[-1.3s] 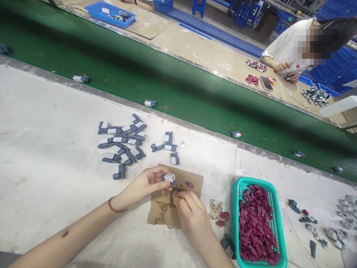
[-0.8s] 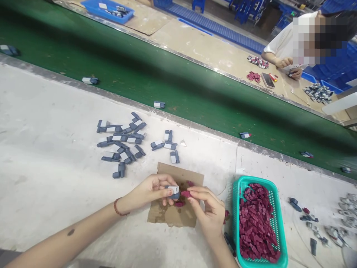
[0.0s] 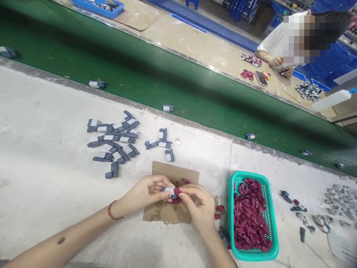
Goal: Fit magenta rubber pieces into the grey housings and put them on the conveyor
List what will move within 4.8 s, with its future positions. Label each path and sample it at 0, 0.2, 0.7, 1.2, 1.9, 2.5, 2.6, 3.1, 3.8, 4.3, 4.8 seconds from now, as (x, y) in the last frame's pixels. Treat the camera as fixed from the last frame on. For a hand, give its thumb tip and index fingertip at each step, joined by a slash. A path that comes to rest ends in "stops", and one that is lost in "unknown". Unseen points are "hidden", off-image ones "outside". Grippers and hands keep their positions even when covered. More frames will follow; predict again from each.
grey housing: (170, 192) (176, 196) (203, 134) (216, 126) stops
grey housing: (168, 108) (168, 108) (168, 108) (191, 117) (161, 171) (152, 173) (154, 173) (158, 182) (159, 189) (183, 201) (212, 124)
grey housing: (97, 84) (97, 84) (97, 84) (97, 84) (97, 84) (97, 84) (97, 84) (97, 84) (97, 84) (97, 84) (142, 116)
magenta rubber piece: (177, 191) (182, 195) (210, 136) (221, 127) stops
magenta rubber piece: hidden hidden hidden (250, 203) (168, 195) (169, 192) (169, 191) (169, 188) (166, 189) (189, 204) (217, 126)
left hand: (174, 194)/(172, 191) (176, 200)/(174, 195) (202, 134)/(200, 131) (191, 120)/(192, 118) (168, 169)/(168, 163) (164, 179)/(165, 168) (165, 180)/(168, 167) (164, 185)/(174, 177) (165, 191)/(176, 185) (175, 197)/(185, 191) (207, 127)/(210, 119)
right hand: (180, 192)/(176, 191) (180, 196)/(174, 196) (241, 196)/(236, 196) (249, 198)/(243, 192) (174, 189)/(174, 203) (171, 188)/(169, 201) (171, 188)/(169, 200) (181, 183)/(182, 190) (174, 186)/(172, 196) (194, 198)/(187, 209) (237, 189)/(231, 190)

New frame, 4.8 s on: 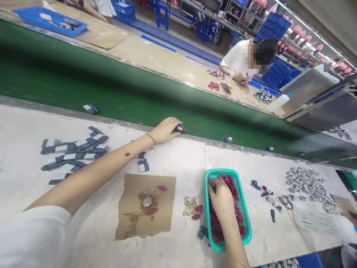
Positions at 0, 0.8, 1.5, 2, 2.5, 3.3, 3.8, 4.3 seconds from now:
grey housing: (112, 127) (151, 151) (105, 178) (112, 181) (119, 189) (127, 196) (152, 126) (161, 121)
grey housing: (91, 109) (91, 109) (91, 109) (91, 109) (91, 109) (91, 109) (91, 109) (180, 130)
magenta rubber piece: hidden (199, 192) hidden hidden (154, 195) (144, 201) (158, 126) hidden
left hand: (178, 132)/(181, 124) (156, 156)/(155, 151) (133, 184)/(138, 180) (133, 186)/(139, 182) (139, 196)/(141, 193) (137, 199)/(143, 198) (155, 127)/(156, 125) (181, 132)/(183, 131)
right hand: (211, 183)/(206, 185) (197, 191)/(195, 190) (145, 197)/(140, 205) (145, 197)/(141, 207) (149, 186)/(148, 191) (146, 197)/(141, 200) (218, 198)/(212, 194) (220, 198)/(216, 197)

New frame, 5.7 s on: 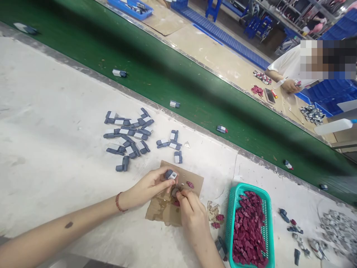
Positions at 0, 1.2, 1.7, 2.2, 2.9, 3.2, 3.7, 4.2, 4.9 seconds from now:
grey housing: (171, 175) (176, 193) (178, 195) (212, 208) (228, 152) (233, 136) stops
grey housing: (175, 104) (175, 104) (175, 104) (175, 104) (175, 104) (253, 145) (196, 164) (174, 178) (177, 188)
magenta rubber piece: (178, 193) (183, 195) (183, 195) (213, 209) (225, 169) (230, 155) (235, 136) stops
magenta rubber piece: hidden hidden hidden hidden hidden (259, 216) (196, 208) (194, 202) (190, 195)
left hand: (177, 180)/(174, 182) (176, 190)/(170, 207) (178, 193)/(166, 205) (193, 204)/(185, 210) (217, 135)/(220, 127) (227, 137)/(228, 138) (194, 162)/(189, 156) (175, 178)/(177, 175) (173, 186)/(179, 178)
right hand: (180, 201)/(171, 196) (185, 198)/(183, 197) (183, 197)/(179, 198) (199, 206)/(192, 204) (247, 208)/(242, 206) (255, 215)/(249, 204) (192, 207)/(189, 208) (181, 198)/(172, 202) (191, 196)/(193, 196)

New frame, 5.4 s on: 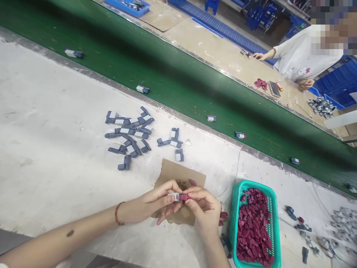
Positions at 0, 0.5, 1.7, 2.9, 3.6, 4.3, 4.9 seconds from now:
grey housing: (175, 197) (176, 198) (295, 163) stops
grey housing: (211, 118) (211, 118) (242, 134) (174, 173) (183, 191) (186, 203) (224, 144)
magenta rubber piece: (184, 197) (180, 197) hidden (261, 147) stops
magenta rubber piece: hidden hidden hidden hidden (194, 194) (193, 204) (232, 145)
left hand: (177, 195)/(179, 200) (178, 193)/(172, 206) (236, 137)/(240, 131) (181, 174)/(178, 172) (181, 185)/(180, 201) (186, 202)/(180, 210) (215, 144)/(216, 139)
right hand: (187, 199)/(188, 197) (183, 198)/(181, 202) (250, 200)/(246, 199) (185, 196)/(174, 199) (196, 196)/(192, 194) (189, 201)/(184, 201) (250, 221)/(243, 213)

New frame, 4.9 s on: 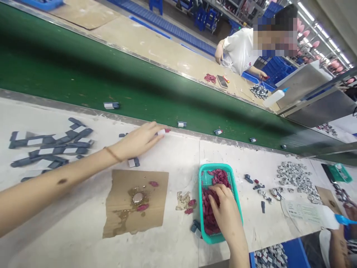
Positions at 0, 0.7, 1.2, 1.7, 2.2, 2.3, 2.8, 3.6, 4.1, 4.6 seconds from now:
grey housing: (161, 132) (175, 118) stops
grey housing: (182, 124) (192, 129) (142, 171) (141, 184) (144, 190) (144, 191) (139, 197) (190, 143) (208, 125) (208, 125)
grey housing: (112, 106) (112, 106) (112, 106) (112, 106) (112, 106) (112, 106) (112, 106) (112, 106) (178, 133) (126, 180)
magenta rubber piece: (167, 130) (178, 121) stops
magenta rubber piece: hidden (201, 190) (188, 190) (175, 190) (161, 189) (159, 189) (148, 196) (193, 146) (212, 125) (212, 125)
magenta rubber piece: hidden hidden hidden hidden hidden hidden hidden hidden (169, 194) (125, 191)
left hand: (163, 135)/(167, 131) (194, 132)/(196, 131) (135, 172)/(137, 168) (125, 185)/(125, 180) (128, 190)/(136, 185) (128, 191)/(137, 186) (129, 196)/(137, 191) (182, 121)/(182, 114) (180, 139)/(181, 134) (121, 181)/(125, 175)
right hand: (211, 193)/(204, 189) (208, 192)/(203, 192) (137, 191)/(134, 200) (132, 192)/(130, 204) (141, 179)/(142, 186) (138, 179)/(139, 188) (135, 188)/(132, 197) (212, 189)/(209, 190) (176, 190)/(172, 196) (135, 191)/(133, 204)

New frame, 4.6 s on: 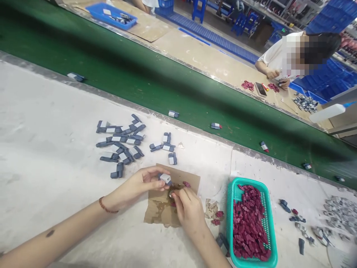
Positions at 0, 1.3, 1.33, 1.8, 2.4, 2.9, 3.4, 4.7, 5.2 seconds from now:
grey housing: (166, 179) (168, 193) (168, 194) (189, 181) (208, 151) (220, 131) stops
grey housing: (173, 114) (173, 114) (173, 114) (173, 114) (173, 114) (218, 140) (174, 178) (168, 201) (170, 203)
magenta rubber piece: (172, 194) (173, 194) (173, 194) (186, 177) hidden hidden (216, 127) stops
magenta rubber piece: hidden hidden hidden hidden hidden (246, 217) (186, 200) (179, 196) (176, 200)
left hand: (168, 182)/(168, 176) (168, 195)/(176, 191) (167, 196)/(176, 191) (177, 180)/(176, 173) (209, 129)/(210, 124) (213, 134)/(215, 135) (177, 180)/(175, 170) (174, 192)/(170, 204) (175, 197)/(174, 205)
right hand: (175, 193)/(170, 204) (177, 190)/(173, 197) (176, 191)/(172, 198) (225, 205)/(216, 200) (239, 211)/(232, 210) (251, 216)/(245, 207) (188, 201)/(185, 199) (183, 197)/(179, 197) (179, 203)/(174, 201)

